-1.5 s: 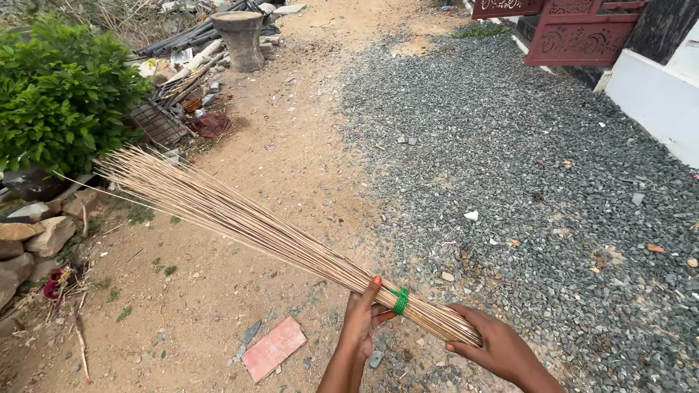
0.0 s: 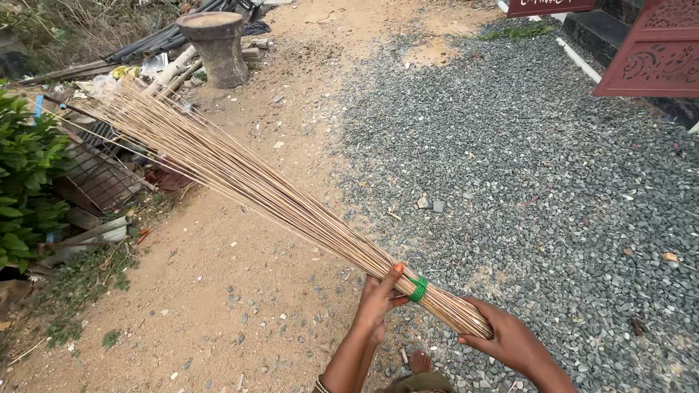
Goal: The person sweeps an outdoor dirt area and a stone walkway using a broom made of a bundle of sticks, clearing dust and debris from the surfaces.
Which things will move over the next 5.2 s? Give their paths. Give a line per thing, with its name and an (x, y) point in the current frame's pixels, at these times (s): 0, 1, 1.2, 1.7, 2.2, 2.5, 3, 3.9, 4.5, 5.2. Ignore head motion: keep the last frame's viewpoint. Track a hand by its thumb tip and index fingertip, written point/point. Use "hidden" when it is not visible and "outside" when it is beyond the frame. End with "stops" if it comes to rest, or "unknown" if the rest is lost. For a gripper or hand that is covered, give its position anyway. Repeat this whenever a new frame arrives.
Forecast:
stick broom with green band: (311, 222) (295, 95) (315, 70) (337, 36) (308, 45) (321, 50) (329, 21) (332, 69) (339, 69) (340, 68)
left hand: (399, 266)/(393, 278) (346, 105)/(345, 121) (355, 84)/(351, 97) (376, 48)/(373, 57) (344, 51)/(344, 62) (343, 52)/(343, 66) (349, 26)/(348, 37) (352, 63)/(350, 69) (354, 65)/(353, 72) (347, 66)/(347, 74)
right hand: (459, 339)/(465, 297) (379, 136)/(385, 122) (381, 118)/(389, 108) (396, 82)/(403, 76) (371, 64)/(371, 59) (370, 53)/(368, 52) (369, 33)/(374, 33) (350, 71)/(350, 74) (355, 69)/(352, 70) (350, 73)/(351, 72)

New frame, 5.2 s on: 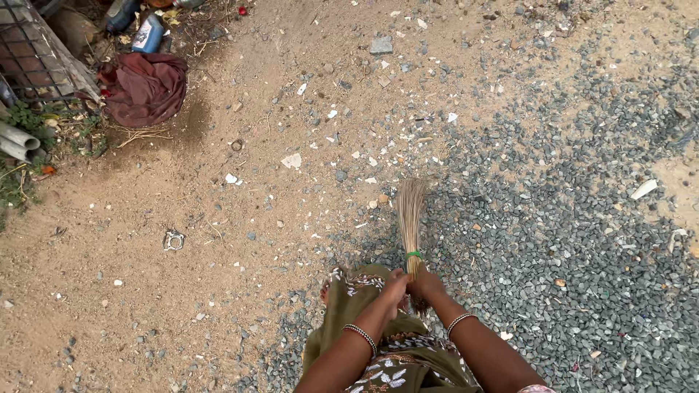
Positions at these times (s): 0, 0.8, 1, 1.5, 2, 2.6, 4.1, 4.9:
stick broom with green band: (412, 238) (352, 237) (327, 222) (356, 219) (394, 202) (387, 178) (402, 154) (455, 138)
left hand: (411, 272)/(405, 269) (368, 273)/(365, 270) (366, 268)/(355, 262) (370, 265)/(371, 260) (394, 255)/(395, 258) (422, 222)/(419, 225) (444, 205)/(443, 209) (464, 193)/(460, 195)
right hand: (405, 285)/(425, 260) (362, 293)/(378, 258) (360, 279)/(366, 250) (359, 262)/(374, 236) (388, 249)/(409, 230) (419, 226)/(418, 205) (437, 204)/(433, 177) (464, 192)/(474, 168)

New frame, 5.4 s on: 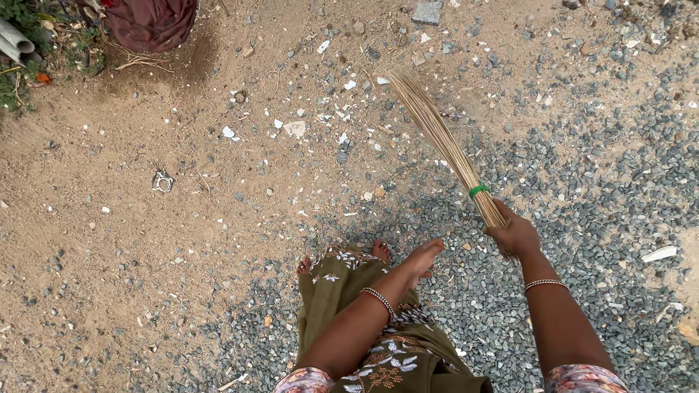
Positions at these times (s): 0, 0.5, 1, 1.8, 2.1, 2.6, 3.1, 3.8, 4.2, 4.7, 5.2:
stick broom with green band: (458, 159) (403, 165) (366, 170) (320, 191) (333, 225) (321, 237) (265, 231) (271, 251) (232, 257) (262, 251) (281, 233)
left hand: (442, 245)/(439, 238) (423, 219)/(417, 218) (389, 209)/(390, 209) (349, 245)/(342, 235) (338, 255)/(340, 250) (311, 275)/(317, 267) (272, 281)/(264, 260) (265, 295)/(263, 273) (255, 290)/(248, 276) (281, 280)/(299, 280) (275, 282)/(292, 278)
right hand: (482, 230)/(495, 198) (427, 217)/(433, 187) (388, 209)/(390, 187) (342, 248)/(351, 224) (342, 247)/(340, 249) (313, 267)/(328, 258) (279, 286)/(295, 261) (263, 309)/(274, 294) (239, 312)/(246, 306) (274, 282)/(278, 282) (295, 266)/(314, 246)

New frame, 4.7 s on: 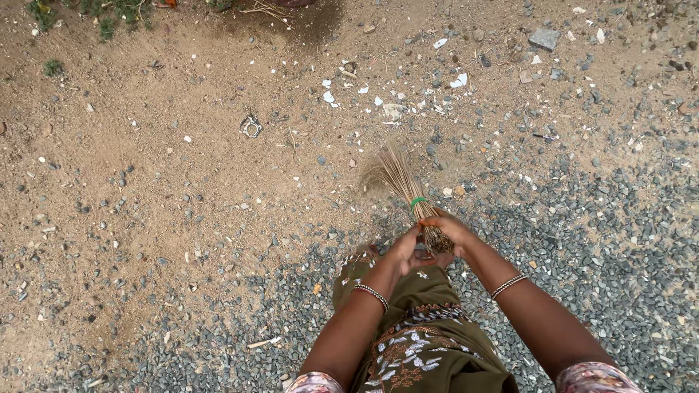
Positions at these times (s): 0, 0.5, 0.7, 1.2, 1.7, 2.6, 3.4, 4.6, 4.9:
stick broom with green band: (410, 193) (429, 181) (432, 165) (375, 171) (451, 155) (452, 120) (498, 90) (393, 123) (420, 109)
left hand: (419, 226)/(429, 233) (425, 223)/(431, 227) (428, 217)/(436, 224) (400, 212)/(398, 214) (436, 184)/(434, 191) (487, 144)/(469, 152) (508, 135)/(499, 143) (401, 154)/(406, 162) (404, 149)/(407, 154)
right hand: (428, 221)/(421, 225) (444, 214)/(453, 204) (441, 223)/(455, 199) (404, 218)/(405, 193) (439, 181)/(448, 184) (488, 161)/(484, 143) (521, 142)/(525, 120) (405, 162)/(413, 145) (422, 163)/(440, 140)

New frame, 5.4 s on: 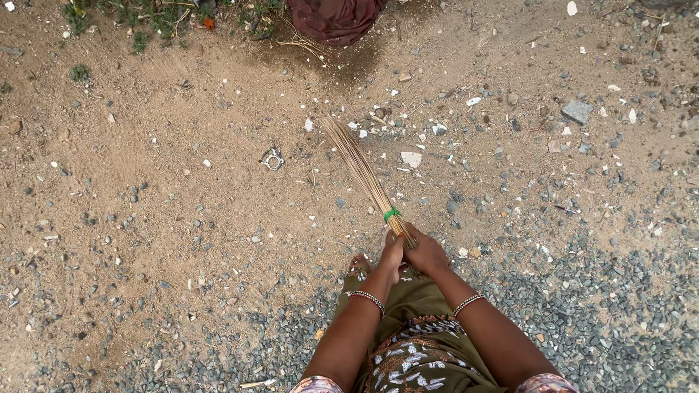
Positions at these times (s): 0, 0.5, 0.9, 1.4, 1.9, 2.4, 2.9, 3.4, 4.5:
stick broom with green band: (377, 193) (387, 218) (415, 183) (379, 187) (400, 169) (474, 125) (419, 126) (508, 127) (418, 151)
left hand: (402, 234)/(391, 231) (397, 249)/(394, 244) (421, 236)/(413, 228) (404, 228)/(407, 228) (405, 207)/(408, 209) (472, 166)/(471, 167) (458, 157)/(441, 163) (494, 154)/(490, 158) (423, 177)/(407, 180)
right hand: (405, 248)/(409, 224) (398, 259)/(404, 236) (420, 242)/(436, 218) (404, 232)/(408, 206) (407, 209)/(418, 185) (488, 178)/(498, 153) (462, 166)/(456, 148) (515, 164)/(527, 148) (416, 193)/(427, 180)

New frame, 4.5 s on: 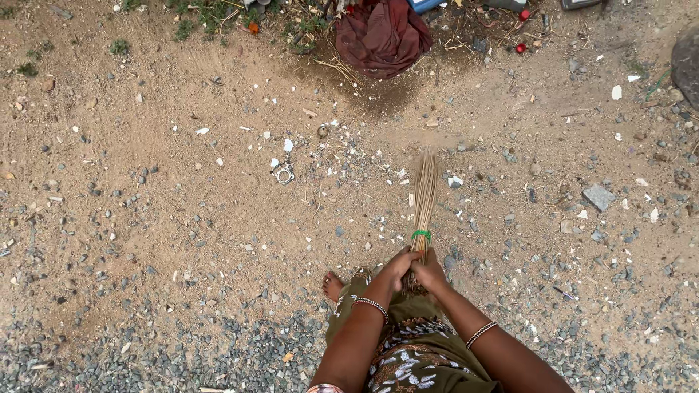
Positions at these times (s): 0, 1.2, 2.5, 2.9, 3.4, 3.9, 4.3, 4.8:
stick broom with green band: (423, 219) (363, 225) (299, 209) (323, 216) (319, 168) (307, 169) (372, 133) (329, 125)
left hand: (420, 250)/(405, 244) (369, 265)/(356, 252) (317, 246)/(303, 238) (323, 250)/(325, 245) (334, 212)/(333, 208) (332, 195)/(327, 193) (358, 174)/(358, 172) (348, 165)/(346, 167)
right hand: (411, 263)/(425, 248) (352, 288)/(376, 270) (321, 271)/(334, 243) (328, 244)/(334, 238) (342, 227)/(355, 198) (336, 201)/(338, 178) (371, 174)/(387, 152) (360, 173)/(364, 147)

